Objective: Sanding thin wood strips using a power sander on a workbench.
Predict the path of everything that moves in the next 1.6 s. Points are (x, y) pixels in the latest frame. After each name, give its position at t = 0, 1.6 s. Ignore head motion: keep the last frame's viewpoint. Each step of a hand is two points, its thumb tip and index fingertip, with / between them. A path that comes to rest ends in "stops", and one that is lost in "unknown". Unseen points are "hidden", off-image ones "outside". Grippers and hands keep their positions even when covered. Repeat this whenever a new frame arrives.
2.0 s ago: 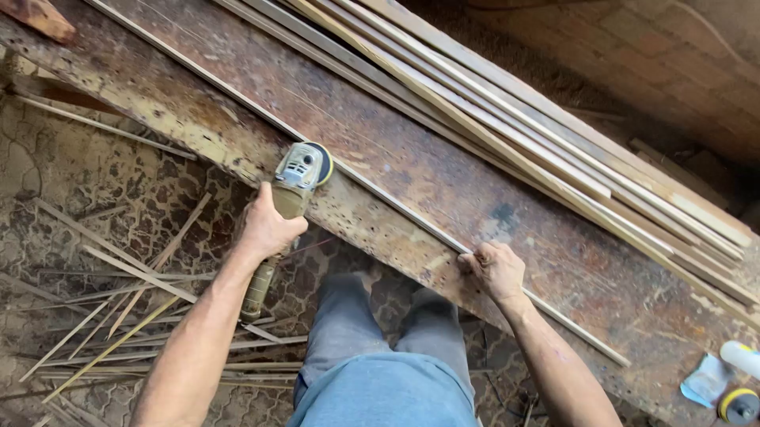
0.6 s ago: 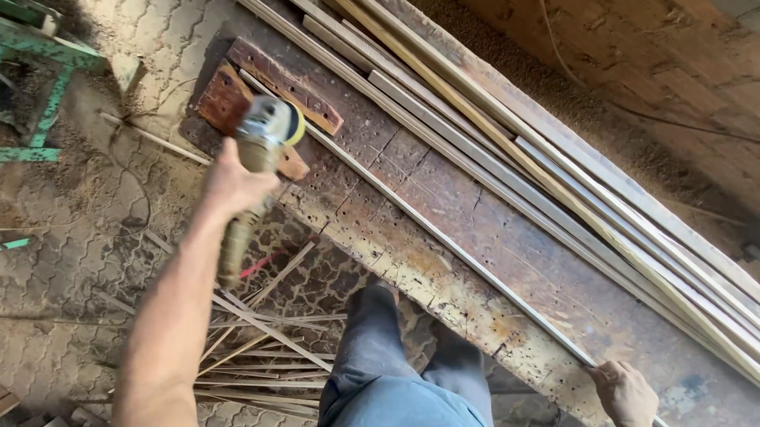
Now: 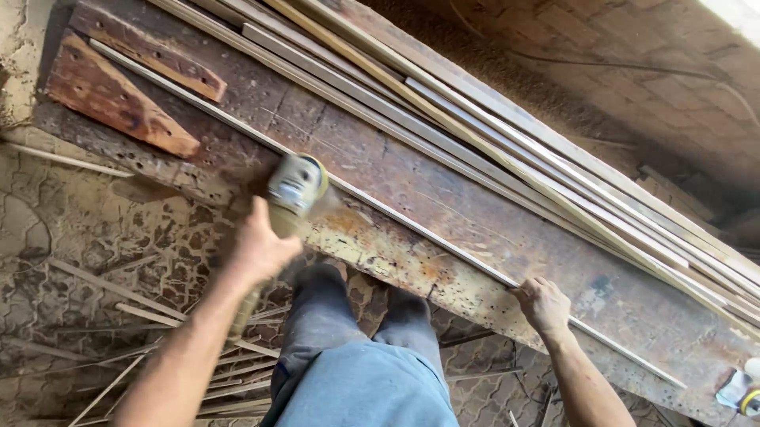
right hand: (514, 292)/(525, 295) outside

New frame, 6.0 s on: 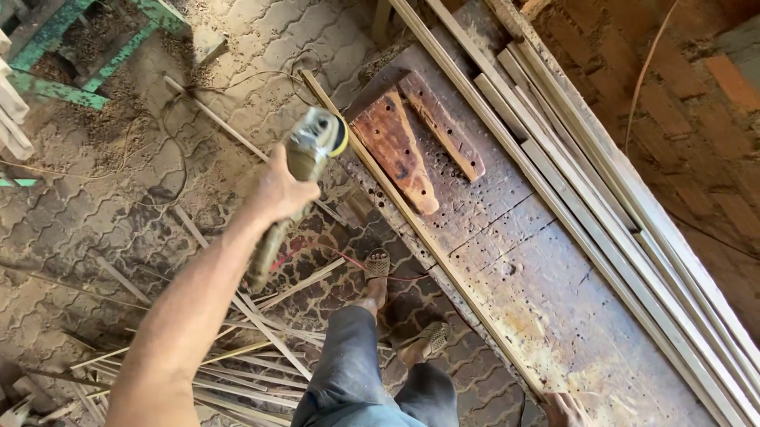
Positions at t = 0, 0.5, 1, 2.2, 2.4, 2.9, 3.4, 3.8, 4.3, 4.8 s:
power sander with yellow disc: (299, 172) (391, 285) (438, 347) (405, 316) (460, 400) outside (499, 404) (485, 392) (465, 359) (483, 389)
long tan wood strip: hidden (490, 345) (480, 346) (473, 332) (506, 375) (532, 409) (556, 425) (525, 381) (534, 389) (525, 384)
left hand: (311, 196)/(289, 158) (392, 303)/(379, 266) (443, 372)/(431, 340) (415, 340)/(396, 302) (466, 425)/(453, 384) outside (507, 422)/(493, 388) (494, 412)/(478, 380) (473, 377)/(459, 346) (492, 410)/(474, 363)

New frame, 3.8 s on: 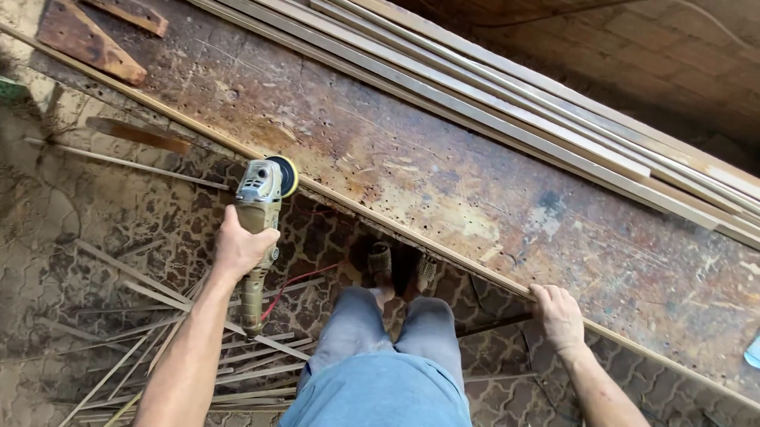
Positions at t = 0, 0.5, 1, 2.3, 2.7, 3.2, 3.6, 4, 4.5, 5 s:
power sander with yellow disc: (256, 221) (224, 204) (275, 225) (531, 339) (468, 313) (382, 258) (494, 310) (622, 354) (468, 292) (567, 337)
long tan wood strip: (386, 222) (381, 219) (402, 228) (451, 260) (427, 230) (398, 220) (415, 238) (427, 234) (417, 233) (406, 233)
left hand: (273, 232)/(252, 216) (239, 214)/(218, 197) (291, 239)/(255, 208) (535, 356)/(514, 327) (481, 328)/(458, 305) (399, 268)/(370, 251) (511, 327)/(481, 306) (620, 376)/(600, 344) (489, 303)/(460, 283) (571, 356)/(546, 329)
right hand: (529, 303)/(531, 287) (474, 272)/(479, 257) (552, 300)/(560, 297) (640, 339)/(646, 336) (543, 287)/(552, 286) (657, 339)/(664, 332) (668, 342)/(677, 340) (661, 336)/(672, 335) (668, 342)/(677, 342) (669, 335)/(678, 334)

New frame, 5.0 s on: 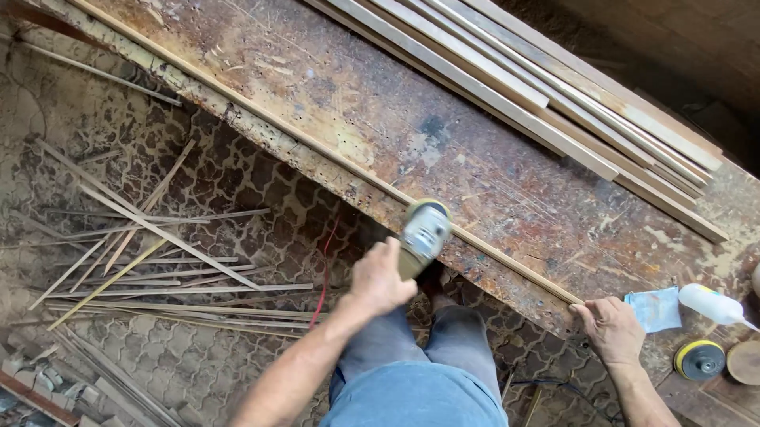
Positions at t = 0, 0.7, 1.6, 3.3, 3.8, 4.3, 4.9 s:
power sander with yellow disc: (410, 261) (350, 230) (506, 325) hidden hidden hidden (105, 154)
long tan wood strip: (303, 139) (336, 160) (335, 154) (458, 376) outside outside hidden
left hand: (406, 280)/(389, 248) (367, 248)/(338, 226) (500, 347)/(491, 308) unknown
right hand: (573, 305)/(586, 307) (574, 318)/(594, 309) (571, 314)/(584, 310) (441, 374)/(462, 375) outside outside (363, 130)/(365, 115)

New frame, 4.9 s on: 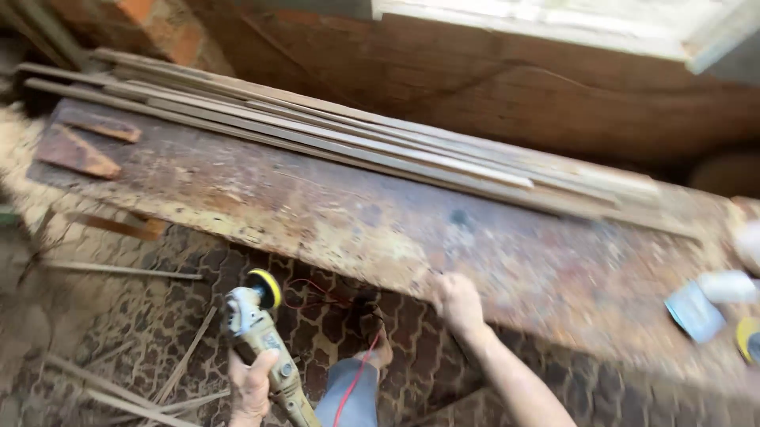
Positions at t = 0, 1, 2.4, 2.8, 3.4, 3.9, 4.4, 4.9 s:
power sander with yellow disc: (264, 346) (269, 321) (100, 157) (131, 151) (322, 244) (268, 220) (360, 270) (483, 314)
thin pale wood strip: hidden (359, 250) hidden (354, 247) (302, 212) (282, 209) (298, 206) (300, 198)
left hand: (272, 356)/(256, 325) (276, 321)/(260, 308) (112, 162)/(103, 154) (137, 153)/(127, 148) (315, 259)/(310, 239) (276, 232)/(262, 220) (369, 283)/(349, 264) (477, 334)/(465, 304)

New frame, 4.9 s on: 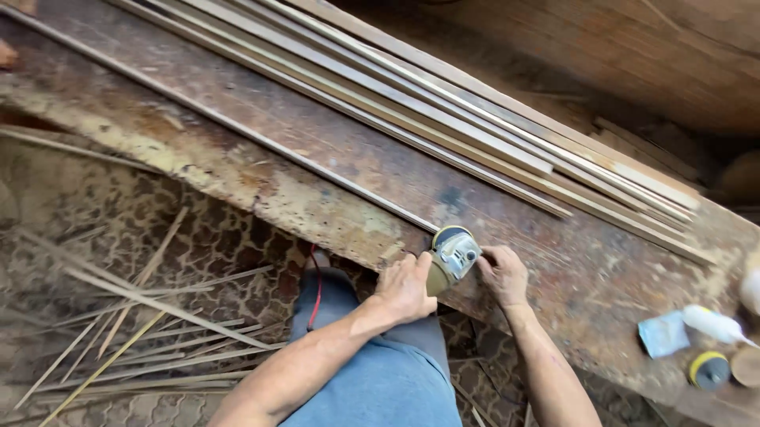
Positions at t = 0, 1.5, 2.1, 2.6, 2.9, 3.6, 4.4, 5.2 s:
power sander with yellow disc: (437, 275) (382, 260) (354, 244) (153, 143) (213, 170) (144, 133) (27, 95) hidden
thin pale wood strip: (220, 119) (248, 136) (238, 135) (257, 136) (245, 130) (250, 135) (245, 133) (317, 192)
left hand: (427, 297)/(419, 261) (382, 278)/(364, 251) (354, 267)/(339, 236) (163, 160)/(148, 138) (217, 190)/(207, 167) (142, 151)/(130, 122) (27, 105)/(23, 88) unknown
right hand: (476, 256)/(482, 249) (487, 253)/(485, 247) (483, 256)/(501, 251) (498, 266)/(518, 264) (479, 253)/(498, 252) (312, 171)/(326, 165) (289, 159)/(300, 152) (267, 176)/(267, 173)

